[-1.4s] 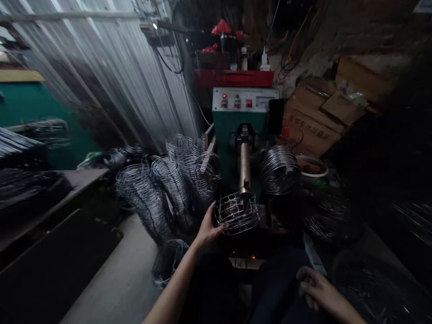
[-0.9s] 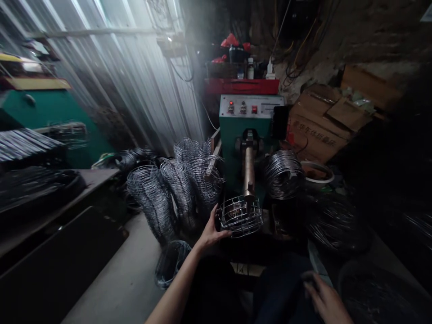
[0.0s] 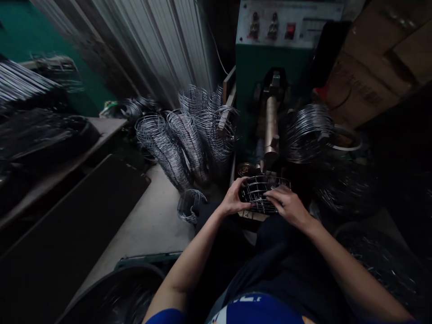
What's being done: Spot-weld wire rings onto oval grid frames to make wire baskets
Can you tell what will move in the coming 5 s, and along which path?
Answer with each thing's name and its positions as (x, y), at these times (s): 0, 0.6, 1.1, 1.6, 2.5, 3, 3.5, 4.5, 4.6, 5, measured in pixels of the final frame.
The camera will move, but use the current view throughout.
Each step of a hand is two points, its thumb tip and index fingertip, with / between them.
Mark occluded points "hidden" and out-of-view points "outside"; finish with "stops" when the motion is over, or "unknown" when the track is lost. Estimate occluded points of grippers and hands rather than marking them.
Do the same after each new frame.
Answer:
oval wire basket with rings: (263, 193) (265, 188) (261, 179) (262, 174) (256, 191) (260, 191) (262, 189) (261, 176) (261, 177) (257, 177)
left hand: (254, 205)/(249, 179) (255, 197)/(249, 174) (254, 190)/(248, 169) (252, 180)/(246, 160) (249, 201)/(247, 175) (255, 200)/(254, 175) (259, 195)/(256, 171) (258, 179)/(255, 158) (258, 176)/(255, 156) (250, 190)/(242, 170)
right hand: (269, 199)/(263, 197) (270, 193)/(261, 190) (268, 182)/(267, 184) (271, 186)/(274, 174) (293, 204)/(284, 207) (265, 199)/(258, 192) (270, 195)/(260, 189) (270, 189)/(275, 179) (279, 191)/(280, 186) (294, 196)/(299, 198)

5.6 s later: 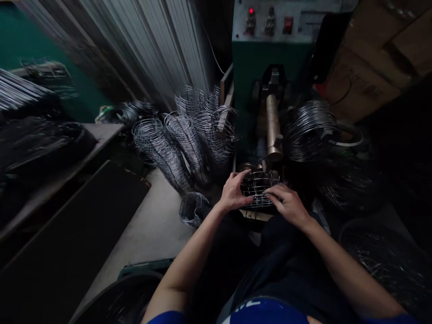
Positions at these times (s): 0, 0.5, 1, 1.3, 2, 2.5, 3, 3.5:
oval wire basket with rings: (261, 189) (263, 188) (265, 185) (264, 184) (264, 173) (258, 183) (266, 188) (267, 187)
left hand: (251, 196)/(250, 170) (256, 196)/(254, 171) (257, 192)/(255, 164) (258, 189)/(254, 161) (256, 180)/(249, 148) (245, 193)/(238, 170) (257, 197)/(256, 181) (260, 196)/(257, 180)
right hand: (266, 195)/(262, 195) (271, 196)/(261, 189) (273, 192)/(264, 189) (272, 186)/(269, 184) (287, 192)/(287, 191) (285, 193)/(278, 190) (273, 196)/(263, 190) (272, 193)/(265, 189)

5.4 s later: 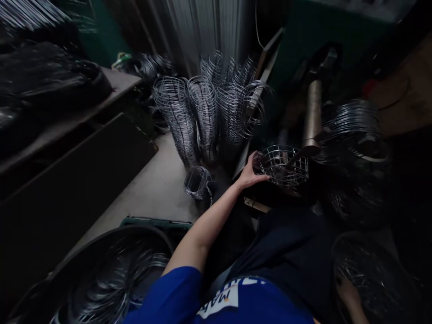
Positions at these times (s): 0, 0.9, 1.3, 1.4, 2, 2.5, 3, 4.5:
oval wire basket with rings: (281, 167) (278, 185) (283, 190) (282, 188) (284, 180) (284, 179) (284, 169) (282, 167)
left hand: (270, 178)/(257, 151) (275, 197)/(277, 163) (277, 200)/(281, 167) (278, 200)/(281, 167) (282, 191)/(279, 158) (284, 187)/(278, 155) (284, 176)/(279, 144) (263, 159)/(260, 156)
right hand: (335, 277)/(335, 279) (350, 235)/(344, 228) (292, 198)/(285, 196) (287, 197)/(280, 192) (291, 189)/(282, 182) (291, 184)/(284, 178) (290, 172)/(295, 167) (308, 162)/(303, 165)

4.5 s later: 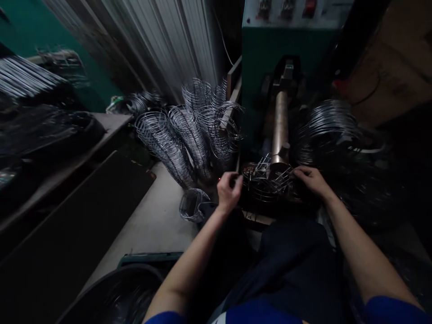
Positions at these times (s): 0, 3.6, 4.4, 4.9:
oval wire grid frame: hidden (260, 268) (263, 257) (265, 250)
oval wire ring: hidden hidden (325, 212) (266, 253)
left hand: (245, 176)/(241, 173) (208, 282)/(213, 242) (233, 267)/(237, 234) (236, 243)/(236, 226)
right hand: (293, 170)/(290, 174) (348, 132)/(334, 129) (363, 192)/(354, 188) (297, 239)/(290, 233)

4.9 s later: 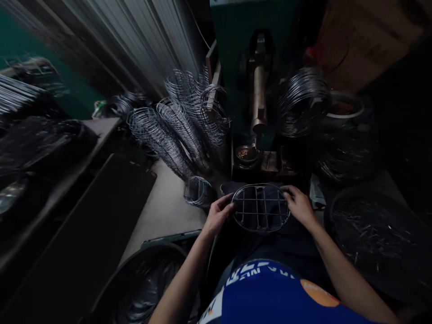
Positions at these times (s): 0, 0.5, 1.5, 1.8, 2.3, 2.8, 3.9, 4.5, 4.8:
oval wire ring: hidden hidden hidden hidden hidden hidden (261, 192) (265, 205) (264, 206)
left hand: (235, 202)/(235, 193) (237, 206)/(237, 194) (233, 199)/(233, 189) (237, 204)/(239, 194) (236, 206)/(238, 195) (230, 180)/(231, 167) (232, 183)/(232, 183) (241, 200)/(243, 193) (242, 205)/(243, 194)
right hand: (286, 193)/(281, 191) (288, 207)/(284, 197) (289, 196)/(286, 182) (288, 197)/(281, 191) (287, 206)/(283, 197) (287, 202)/(284, 194) unknown

